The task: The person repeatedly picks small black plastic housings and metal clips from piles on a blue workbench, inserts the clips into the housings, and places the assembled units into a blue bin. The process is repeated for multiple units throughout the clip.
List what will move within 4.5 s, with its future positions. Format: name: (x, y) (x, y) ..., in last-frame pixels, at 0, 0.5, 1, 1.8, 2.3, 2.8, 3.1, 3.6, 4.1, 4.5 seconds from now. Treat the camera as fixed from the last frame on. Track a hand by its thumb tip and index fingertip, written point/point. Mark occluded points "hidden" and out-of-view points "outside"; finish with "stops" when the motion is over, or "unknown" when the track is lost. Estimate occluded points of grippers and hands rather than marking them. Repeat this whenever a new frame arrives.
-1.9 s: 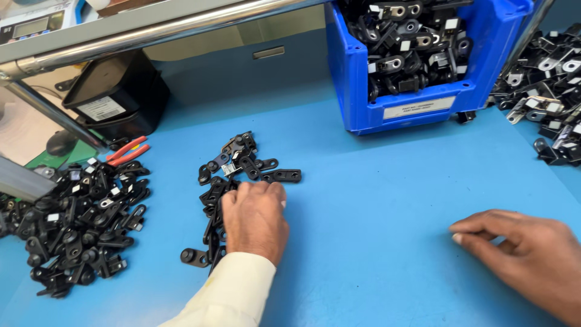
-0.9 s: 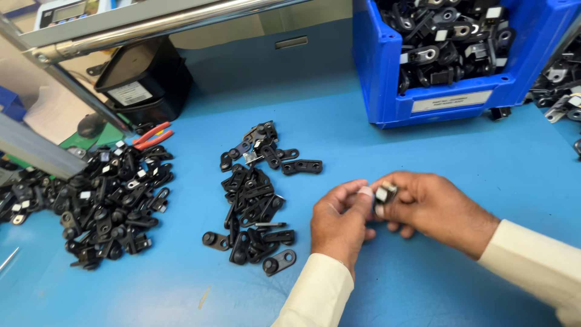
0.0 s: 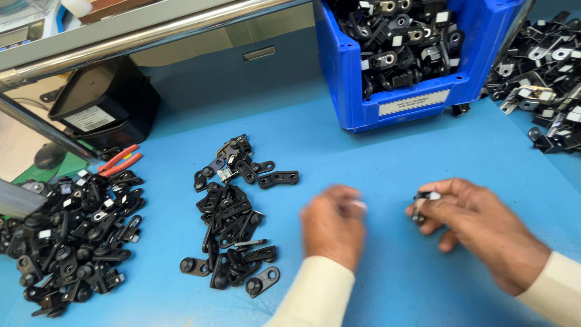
metal clip with white pad: (425, 203) (453, 225) (482, 221) (473, 226) (469, 230) (459, 221) (457, 221) (459, 214) (473, 225) (471, 238)
black oval plastic housing: (284, 177) (340, 201) (410, 231) (474, 234) (470, 233) (459, 225) (453, 220) (468, 220) (484, 219) (475, 238)
left hand: (351, 202)/(351, 193) (304, 177)/(295, 173) (399, 222)/(393, 220) (448, 226)/(453, 238) (451, 224)/(452, 226) (458, 231)/(452, 223) (460, 235)/(437, 213) (467, 245)/(447, 217) (496, 243)/(468, 218) (486, 251)/(466, 228)
right hand: (426, 206)/(422, 202) (454, 242)/(455, 217) (480, 230)/(482, 207) (482, 236)/(478, 220) (468, 239)/(464, 219) (470, 222)/(464, 219) (470, 216)/(463, 220) (469, 216)/(463, 214) (486, 224)/(480, 244) (491, 236)/(484, 244)

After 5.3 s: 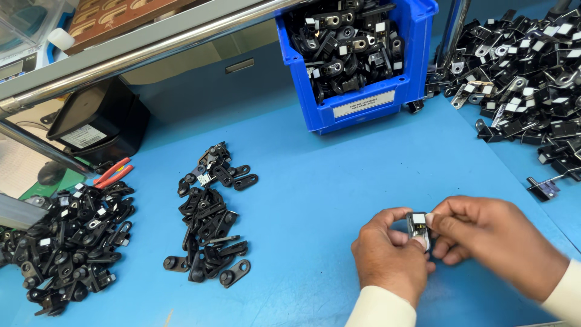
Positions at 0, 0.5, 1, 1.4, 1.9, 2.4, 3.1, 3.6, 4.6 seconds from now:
metal clip with white pad: (419, 226) (422, 214) (426, 204) (428, 207) (435, 202) (469, 204) (466, 199) (464, 191) (471, 184)
black oval plastic housing: (415, 226) (419, 213) (424, 205) (428, 205) (438, 199) (459, 204) (459, 201) (458, 192) (470, 186)
left hand: (419, 239)/(410, 214) (430, 227)/(417, 201) (436, 213)/(416, 194) (445, 210)/(422, 199) (455, 196)/(429, 195) (483, 207)/(458, 195) (463, 199)/(447, 199) (473, 190)/(461, 190) (464, 183)/(460, 193)
right hand: (436, 221)/(435, 231) (438, 226)/(437, 235) (451, 227)/(445, 229) (457, 220)/(448, 223) (468, 213)/(454, 202) (487, 202)/(484, 210) (529, 143)/(518, 151) (479, 189)/(473, 196) (500, 177)/(489, 184)

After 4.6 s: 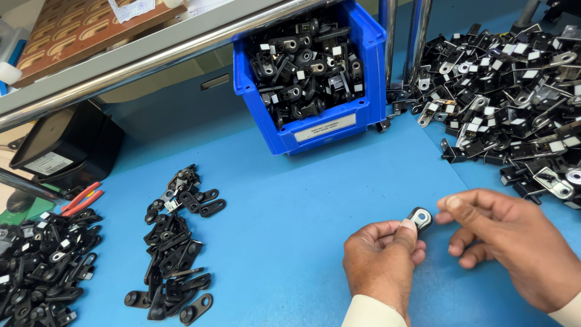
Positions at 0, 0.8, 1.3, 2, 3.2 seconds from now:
metal clip with white pad: (418, 220) (411, 221) (411, 228) (414, 215) (389, 228)
black oval plastic housing: (417, 223) (404, 224) (405, 232) (410, 220) (386, 231)
left hand: (410, 220)/(409, 229) (408, 226)/(394, 226) (410, 236)/(401, 235) (412, 236)/(385, 209) (383, 243)/(377, 224)
right hand: (453, 207)/(445, 213) (435, 224)/(429, 231) (418, 211)/(420, 218) (431, 208)/(425, 206) (419, 226)/(412, 226)

